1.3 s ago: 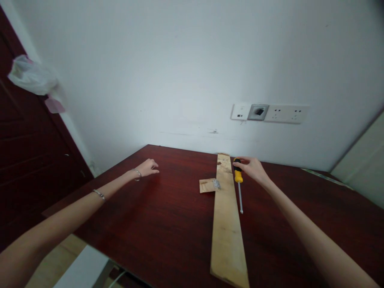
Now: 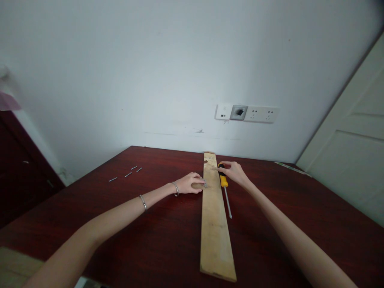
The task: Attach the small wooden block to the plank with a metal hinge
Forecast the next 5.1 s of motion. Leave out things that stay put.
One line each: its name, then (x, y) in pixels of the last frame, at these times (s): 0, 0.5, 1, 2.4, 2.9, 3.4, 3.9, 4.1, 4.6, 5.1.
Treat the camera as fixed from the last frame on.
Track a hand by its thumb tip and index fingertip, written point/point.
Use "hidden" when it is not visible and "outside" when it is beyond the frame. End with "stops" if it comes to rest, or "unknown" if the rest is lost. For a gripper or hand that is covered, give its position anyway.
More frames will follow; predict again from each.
yellow and black screwdriver: (224, 183) (212, 176) (158, 179) (150, 179) stops
small wooden block: (197, 186) (182, 170) (125, 155) (129, 170) (125, 168) (117, 168) (116, 168) stops
metal hinge: (204, 185) (190, 168) (133, 152) (139, 167) (141, 166) (121, 197) (124, 198) (124, 197) stops
left hand: (200, 192)/(205, 184) (184, 175)/(190, 167) (130, 160)/(134, 152) (134, 176)/(140, 167) (130, 175)/(135, 159) (123, 169)/(121, 160) (122, 171)/(122, 163) (122, 171)/(122, 162) (152, 160)/(150, 151) (217, 169)/(208, 159)
right hand: (219, 168)/(219, 164) (207, 163)/(206, 160) (155, 169)/(158, 167) (143, 165)/(141, 165) (141, 165)/(141, 164) (124, 193)/(121, 194) (127, 193)/(123, 195) (129, 193)/(124, 195) (173, 178)/(176, 173) (200, 218)/(212, 200)

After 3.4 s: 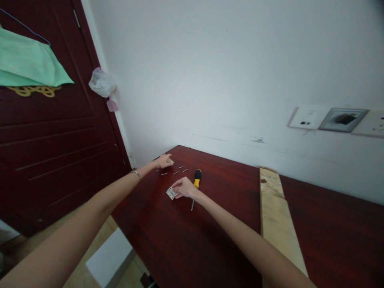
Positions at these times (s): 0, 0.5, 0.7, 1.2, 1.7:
long wooden plank: (278, 222) (278, 222) (278, 222) (278, 222) (291, 257)
left hand: (172, 164)/(171, 156) (171, 166)/(171, 158) (170, 166)/(171, 158) (197, 162)/(197, 152) (284, 195)/(268, 176)
right hand: (173, 190)/(171, 189) (175, 190)/(171, 190) (176, 190)/(173, 190) (224, 192)/(227, 185) (261, 260)/(280, 242)

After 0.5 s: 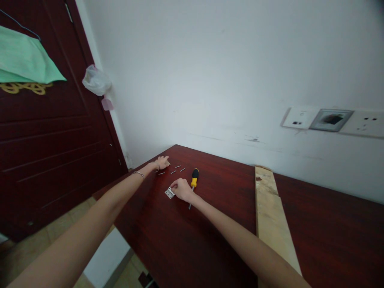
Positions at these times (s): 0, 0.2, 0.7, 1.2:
long wooden plank: (272, 221) (272, 221) (272, 221) (285, 250)
left hand: (168, 166)/(168, 158) (168, 166)/(168, 157) (195, 161)/(194, 152) (278, 192)/(262, 174)
right hand: (173, 189)/(169, 189) (174, 189)/(170, 190) (221, 190)/(224, 184) (257, 255)/(274, 236)

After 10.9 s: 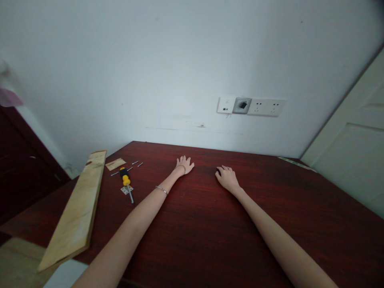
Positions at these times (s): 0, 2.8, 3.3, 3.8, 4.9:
long wooden plank: (82, 204) (122, 179) (182, 187) (211, 202) (215, 201)
right hand: (217, 172)/(217, 168) (98, 216)/(122, 190) (165, 220)/(179, 200) (200, 235)/(209, 216) (210, 231)/(216, 214)

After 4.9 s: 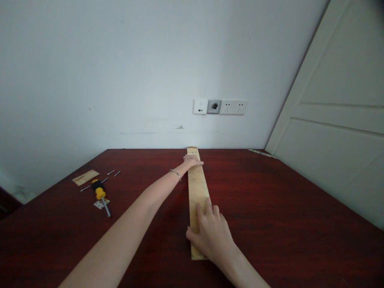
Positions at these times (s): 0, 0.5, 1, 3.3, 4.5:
small wooden block: (86, 177) (86, 177) hidden (161, 152) (178, 174)
right hand: (193, 228)/(198, 210) (191, 218)/(199, 200) (164, 178)/(169, 173) (180, 168)/(180, 149) (183, 181)/(183, 167)

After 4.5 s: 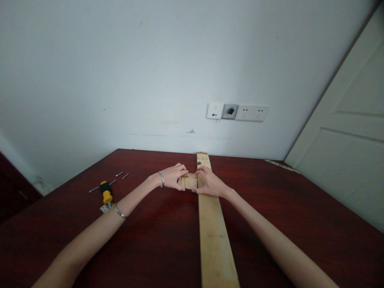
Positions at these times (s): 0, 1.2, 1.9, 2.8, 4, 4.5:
small wooden block: (189, 183) (190, 188) (190, 188) (190, 188) (187, 191) (187, 191)
left hand: (184, 192)/(189, 175) (186, 198)/(188, 184) (186, 198)/(188, 184) (187, 197)/(188, 183) (174, 178)/(178, 165) (106, 174)/(109, 173)
right hand: (194, 192)/(194, 175) (194, 198)/(195, 182) (193, 199)/(195, 182) (204, 203)/(201, 177) (196, 188)/(196, 174) (142, 182)/(143, 174)

